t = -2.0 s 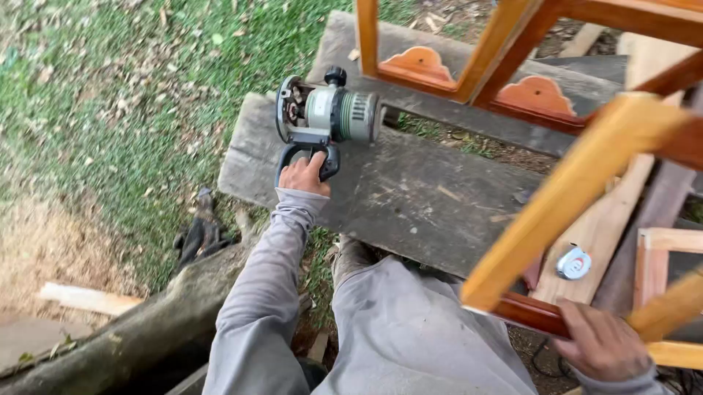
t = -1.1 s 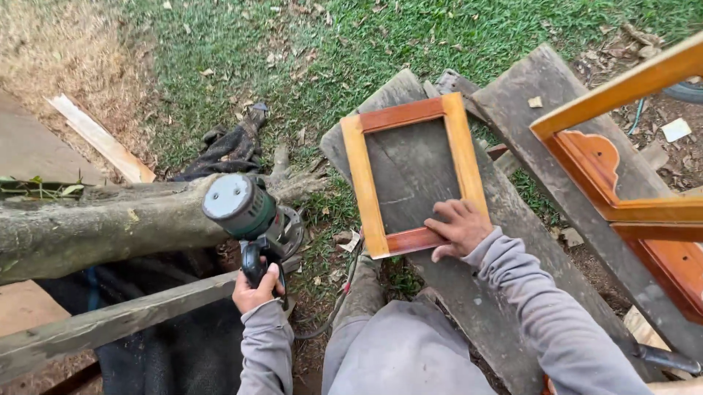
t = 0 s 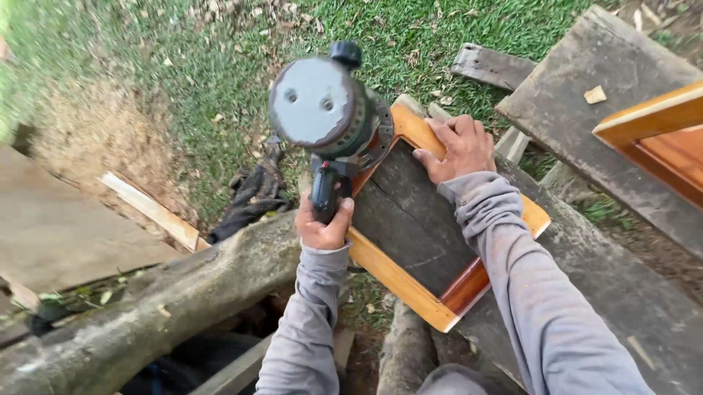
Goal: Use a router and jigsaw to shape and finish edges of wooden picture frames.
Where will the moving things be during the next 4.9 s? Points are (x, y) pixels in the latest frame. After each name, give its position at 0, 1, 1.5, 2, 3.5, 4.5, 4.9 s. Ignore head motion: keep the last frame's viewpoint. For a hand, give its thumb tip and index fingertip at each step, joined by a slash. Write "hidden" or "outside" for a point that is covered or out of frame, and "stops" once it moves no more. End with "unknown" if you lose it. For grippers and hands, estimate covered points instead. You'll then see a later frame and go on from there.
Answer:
green and grey electric router: (332, 118) (340, 107) (357, 98) (367, 76) (373, 73) (366, 90) (359, 100)
small two-tone wooden picture frame: (431, 214) (445, 215) (453, 215) stops
left hand: (351, 202)/(335, 185) (358, 194)/(348, 185) (368, 188)/(359, 177) (373, 170)/(365, 158) (375, 171)/(368, 158) (369, 185)/(363, 172) (363, 194)/(356, 180)
right hand: (416, 157)/(429, 124) (412, 151)/(430, 114) (410, 157)/(433, 114) (417, 152)/(434, 116) (419, 151)/(439, 121) stops

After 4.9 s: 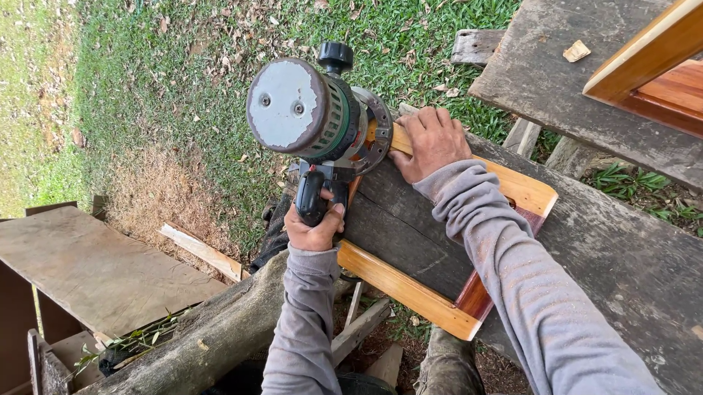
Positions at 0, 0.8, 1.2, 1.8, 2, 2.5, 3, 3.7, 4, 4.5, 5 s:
green and grey electric router: (320, 118) (307, 152) (302, 175) (297, 197) (296, 202) (289, 215) (286, 226) (281, 239) (281, 242) (278, 246) (269, 252)
small two-tone wooden picture frame: (433, 218) (434, 213) (435, 215) (434, 216) (433, 216) (443, 208) (449, 205) (443, 201) (443, 201) (443, 199) (420, 204)
left hand: (339, 209)/(330, 196) (327, 238)/(319, 224) (321, 255)/(315, 243) (317, 273)/(310, 261) (315, 279)/(308, 267) (311, 288)/(302, 277) (308, 299)/(302, 289) (304, 305)/(298, 298) (304, 309)/(298, 300) (303, 312)/(296, 302) (307, 315)/(297, 306)
right hand: (394, 158)/(402, 122) (394, 153)/(404, 117) (394, 154)/(402, 117) (395, 154)/(405, 118) (394, 155)/(404, 118) (402, 150)/(413, 117) (404, 148)/(412, 118) (406, 149)/(413, 125) (408, 149)/(415, 125) (408, 148)/(413, 122) (403, 171)/(405, 139)

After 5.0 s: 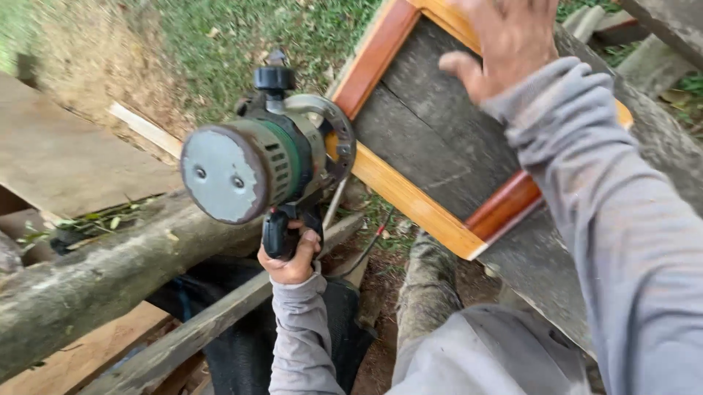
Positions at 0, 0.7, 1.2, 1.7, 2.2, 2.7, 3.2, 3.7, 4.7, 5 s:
green and grey electric router: (267, 162) (280, 169) (263, 156) (257, 147) (258, 149) (268, 154) (288, 164) (306, 183) (339, 220) (353, 230)
small two-tone wooden picture frame: (467, 113) (460, 122) (461, 122) (462, 124) (461, 117) (452, 105) (450, 98) stops
left hand: (310, 234)/(300, 224) (337, 234)/(323, 227) (327, 222)/(313, 216) (322, 215)/(306, 208) (328, 215)/(312, 209) (340, 216)/(323, 210) (360, 229)/(344, 221) (381, 244)/(365, 235) (420, 274)/(400, 267) (430, 285)/(413, 278)
right hand: (452, 68)/(469, 19) (489, 241)/(475, 200) (487, 248)/(475, 205) (489, 247)/(476, 205) (488, 240)/(474, 200) (474, 235)/(467, 192) (471, 228)/(465, 186) (465, 222)/(459, 181) (458, 216)/(455, 174) (461, 217)/(456, 174)

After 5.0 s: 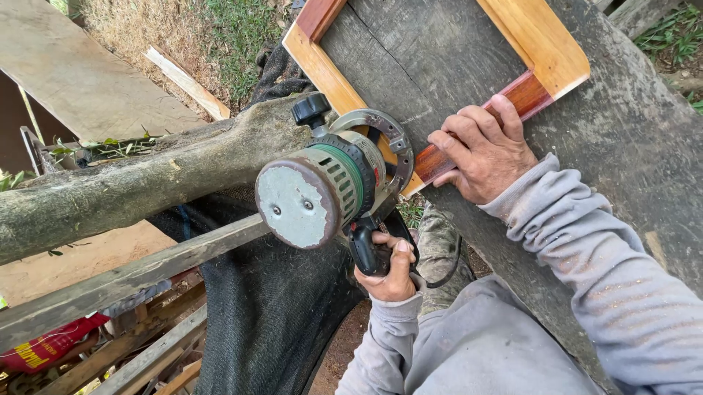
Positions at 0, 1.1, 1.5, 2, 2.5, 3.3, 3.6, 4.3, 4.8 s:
green and grey electric router: (333, 184) (347, 204) (353, 209) (358, 219) (315, 221) (284, 188) (273, 177) (265, 25) (273, 7)
small two-tone wooden picture frame: (433, 50) (437, 36) (439, 38) (443, 36) (443, 46) (408, 87) (429, 81) (404, 68) (405, 63)
left hand: (401, 244)/(386, 236) (414, 268)/(398, 258) (417, 274)/(400, 262) (408, 298)/(389, 278) (339, 295)/(328, 275) (308, 240)/(301, 230) (302, 230)/(294, 220) (317, 110)/(300, 100) (320, 97)/(306, 89)
right hand: (438, 181)/(435, 134) (441, 159)/(427, 129) (442, 157)/(427, 127) (453, 153)/(435, 130) (460, 179)/(444, 133) (481, 145)/(441, 110) (429, 5)/outside outside outside

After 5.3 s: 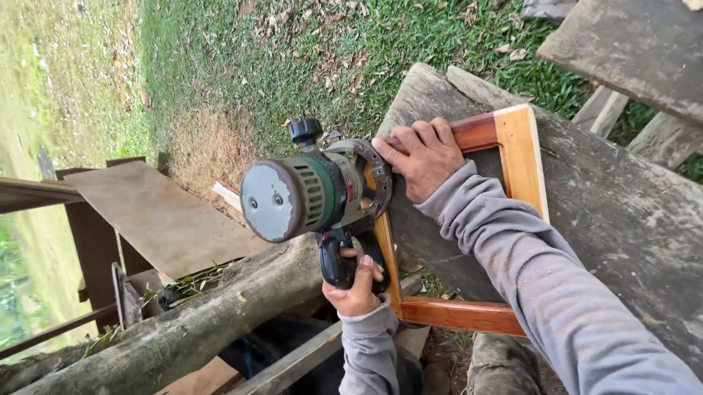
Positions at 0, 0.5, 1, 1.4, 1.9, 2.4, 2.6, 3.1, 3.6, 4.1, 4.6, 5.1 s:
green and grey electric router: (315, 192) (315, 182) (313, 173) (314, 165) (313, 161) (316, 162) (317, 166) (315, 160) (318, 173) (328, 207) (339, 239) (325, 179)
left hand: (366, 260)/(352, 251) (366, 250)/(352, 242) (365, 242)/(352, 234) (365, 235)/(352, 228) (365, 230)/(352, 223) (367, 234)/(355, 226) (368, 237)/(357, 229) (366, 231)/(354, 223) (370, 244)/(358, 234) (378, 277)/(365, 267) (385, 306)/(373, 295) (374, 255)/(363, 244)
right hand: (400, 166)/(378, 141) (406, 167)/(387, 139) (405, 170)/(390, 138) (403, 171)/(392, 139) (405, 172)/(392, 138) (405, 170)/(394, 137) (405, 169)/(392, 136) (404, 168)/(394, 134) (404, 169)/(394, 133) (404, 167)/(397, 131) (403, 166)/(395, 133) (405, 166)/(392, 135)

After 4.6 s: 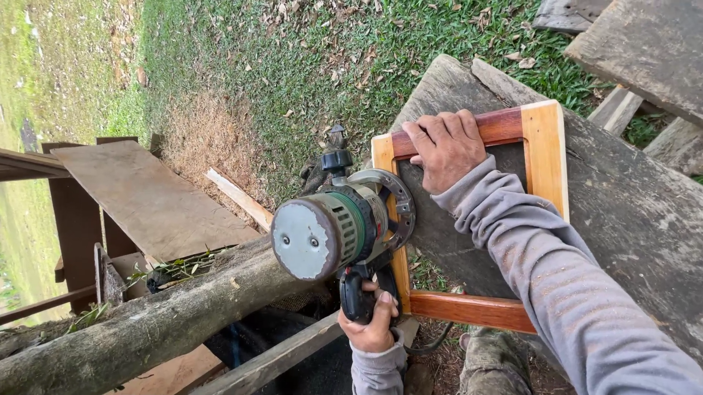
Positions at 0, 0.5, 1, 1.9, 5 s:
green and grey electric router: (342, 227) (332, 166) (330, 150) (333, 162) (363, 347)
left hand: (384, 295)/(373, 284) (377, 245)/(366, 233) (375, 228)/(363, 216) (377, 240)/(366, 228) outside

